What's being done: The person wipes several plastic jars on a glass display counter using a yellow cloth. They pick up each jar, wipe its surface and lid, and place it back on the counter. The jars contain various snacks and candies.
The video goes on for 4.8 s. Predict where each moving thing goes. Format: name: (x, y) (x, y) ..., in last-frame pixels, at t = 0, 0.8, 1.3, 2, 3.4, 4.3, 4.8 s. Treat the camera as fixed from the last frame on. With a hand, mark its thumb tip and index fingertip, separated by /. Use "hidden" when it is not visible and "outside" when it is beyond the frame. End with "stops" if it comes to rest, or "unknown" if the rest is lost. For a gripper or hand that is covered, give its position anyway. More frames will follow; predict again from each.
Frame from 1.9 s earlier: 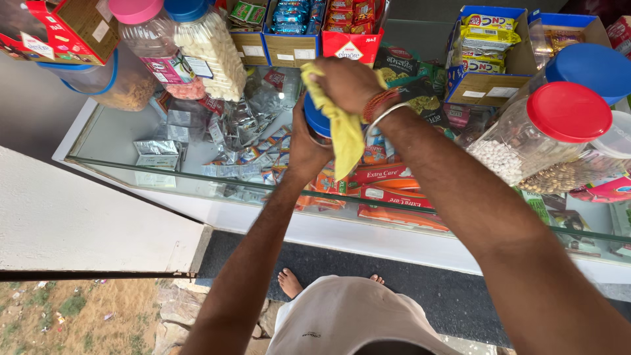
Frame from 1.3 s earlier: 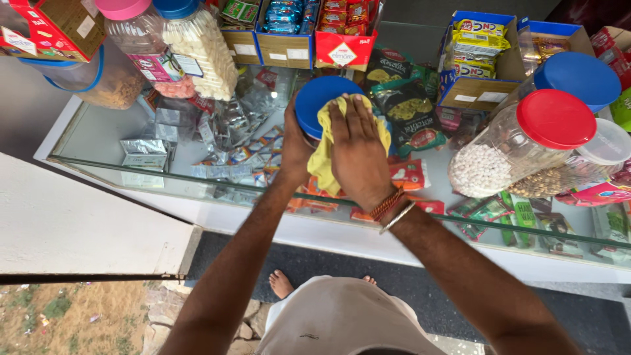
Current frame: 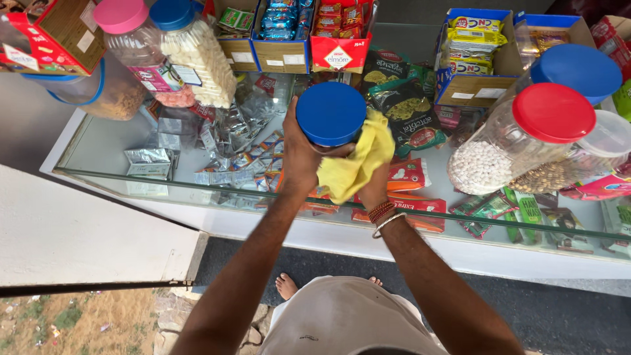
yellow cloth: (357, 160) (287, 139) (293, 142) (315, 156) (336, 137) (341, 152) (356, 159)
blue-lidded jar of colorful candies: (331, 128) (287, 125) (292, 132) (302, 148) (322, 132) (318, 139) (315, 143)
left hand: (352, 150)/(293, 100) (281, 105)/(252, 86) (282, 114)/(264, 87) (299, 143)/(265, 109) (317, 153)/(279, 102) (310, 144)/(274, 104) (305, 168)/(282, 106)
right hand: (354, 148)/(365, 129) (293, 126)/(302, 100) (294, 104)/(298, 90) (297, 118)/(297, 113) (336, 107)/(332, 90) (325, 155)/(332, 126) (363, 128)/(360, 127)

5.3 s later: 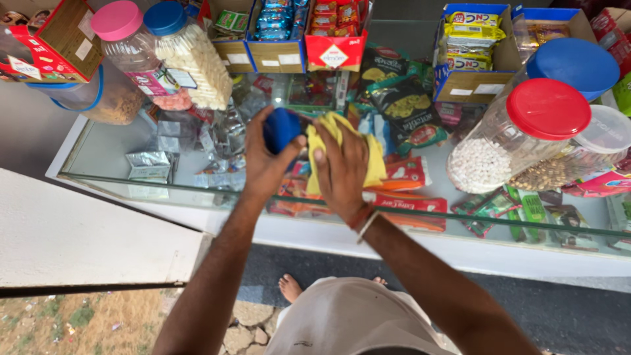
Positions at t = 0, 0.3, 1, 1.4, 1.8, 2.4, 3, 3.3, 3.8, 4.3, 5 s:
yellow cloth: (343, 153) (333, 152) (340, 152) (328, 159) (340, 168) (351, 175) (362, 165) (382, 159) (390, 118) (376, 132) (374, 127)
blue-lidded jar of colorful candies: (308, 141) (322, 148) (326, 148) (306, 146) (304, 149) (298, 143) (307, 126) (329, 131) (324, 114) (314, 107) (308, 118)
left hand: (301, 140)/(269, 106) (321, 172)/(295, 108) (329, 178)/(293, 108) (306, 167)/(267, 116) (294, 167)/(260, 120) (283, 156)/(243, 118) (300, 140)/(257, 96) (302, 142)/(273, 96) (311, 124)/(273, 82) (304, 117)/(260, 78) (291, 121)/(260, 89)
right hand: (320, 151)/(319, 124) (311, 102)/(301, 106) (343, 107)/(326, 104) (308, 159)/(310, 130) (351, 146)/(355, 130) (366, 146)/(349, 146) (375, 133)/(355, 135) (382, 123)/(358, 120) (395, 102)/(375, 99) (390, 109)/(375, 105) (385, 111)/(368, 106)

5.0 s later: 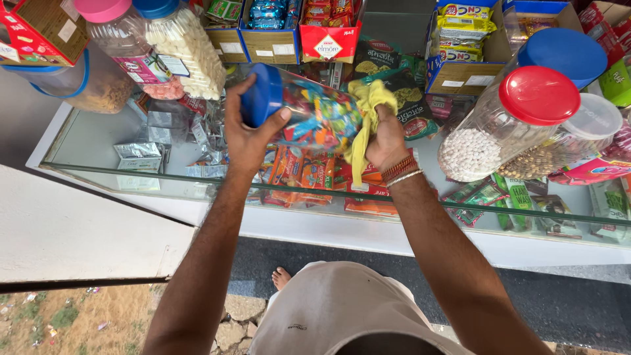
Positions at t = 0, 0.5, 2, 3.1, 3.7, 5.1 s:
yellow cloth: (368, 120) (359, 146) (281, 83) (252, 144) (302, 163) (324, 140)
blue-lidded jar of colorful candies: (303, 108) (278, 108) (184, 99) (204, 69) (236, 79) (250, 53)
left hand: (285, 111)/(254, 77) (256, 114)/(213, 85) (179, 99)/(114, 67) (209, 80)/(144, 40) (247, 91)/(205, 40) (262, 53)/(240, 3)
right hand: (379, 104)/(362, 98) (344, 134)/(345, 127) (275, 85)/(276, 80) (246, 134)/(231, 122) (304, 180)/(293, 164) (295, 152)/(295, 131)

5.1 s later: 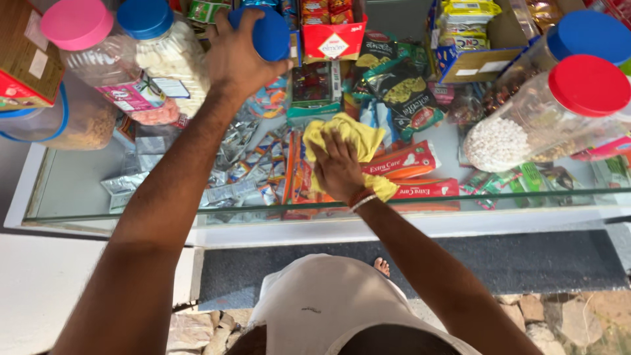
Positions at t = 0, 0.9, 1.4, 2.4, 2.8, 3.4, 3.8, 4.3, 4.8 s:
yellow cloth: (347, 150) (371, 163) (372, 164) (435, 200) (422, 172) (422, 190) (471, 219) (432, 181) (423, 177)
blue-lidded jar of colorful candies: (262, 64) (251, 67) (242, 67) stops
left hand: (283, 66)/(258, 13) (267, 61)/outside (309, 100)/(291, 66) (475, 154)/(466, 113) outside outside outside outside unknown
right hand: (319, 165)/(315, 142) (344, 177)/(340, 155) (342, 175)/(339, 156) (399, 199)/(400, 177) (394, 205)/(403, 182) (399, 196)/(399, 171) (404, 193)/(407, 169) (407, 195)/(407, 180) (399, 188)/(398, 177)

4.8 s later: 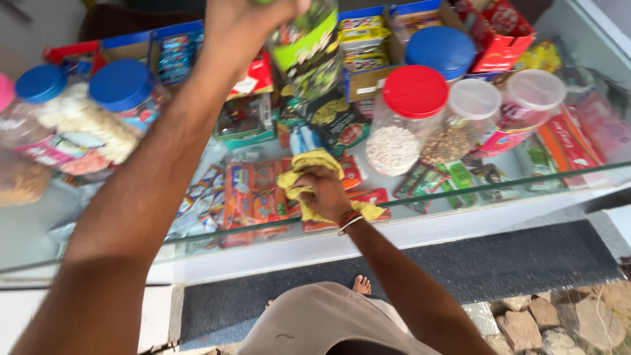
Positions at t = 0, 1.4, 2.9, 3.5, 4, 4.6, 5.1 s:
yellow cloth: (320, 182) (234, 146) (238, 148) (238, 172) (262, 155) (259, 180) (248, 170)
green-lidded candy jar: hidden (257, 159) (250, 156) (245, 152) (246, 150) (247, 139) (247, 133)
right hand: (301, 196)/(297, 186) (213, 126)/(196, 116) (213, 116)/(205, 106) (240, 184)/(242, 149) (244, 109)/(237, 110) (263, 162)/(266, 140) (256, 116)/(251, 106)

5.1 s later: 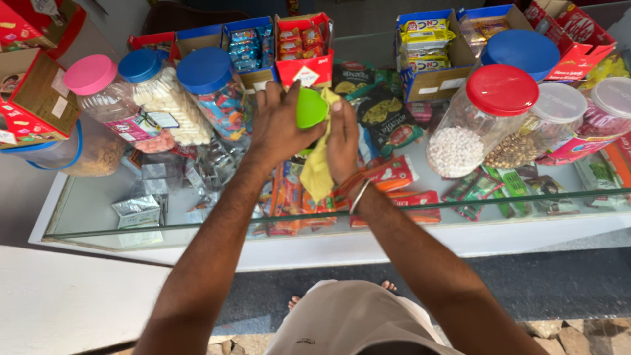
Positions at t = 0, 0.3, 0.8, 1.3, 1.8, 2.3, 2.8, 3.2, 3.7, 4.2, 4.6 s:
yellow cloth: (319, 158) (338, 147) (326, 165) (294, 172) (306, 179) (304, 177) (281, 175) (314, 175) (309, 185) (320, 193) (307, 187)
green-lidded candy jar: (308, 124) (309, 136) (311, 134) (276, 138) (268, 150) (272, 157) (266, 153) (285, 156) (282, 142) (290, 153) (281, 150)
left hand: (322, 126)/(296, 79) (318, 142)/(320, 86) (329, 128)/(307, 87) (281, 133)/(255, 101) (261, 139)/(242, 111) (275, 150)/(255, 117) (276, 144)/(247, 134) (295, 150)/(270, 127) (275, 141)/(257, 118) (290, 151)/(277, 121) (293, 140)/(269, 118)
right hand: (336, 104)/(328, 95) (331, 89)/(319, 91) (337, 109)/(325, 107) (294, 135)/(296, 116) (318, 147)/(317, 136) (277, 117)/(276, 116) (284, 145)/(283, 126) (303, 113)/(296, 119) (324, 155)/(328, 152) (321, 140)/(310, 132) (309, 125)/(292, 114)

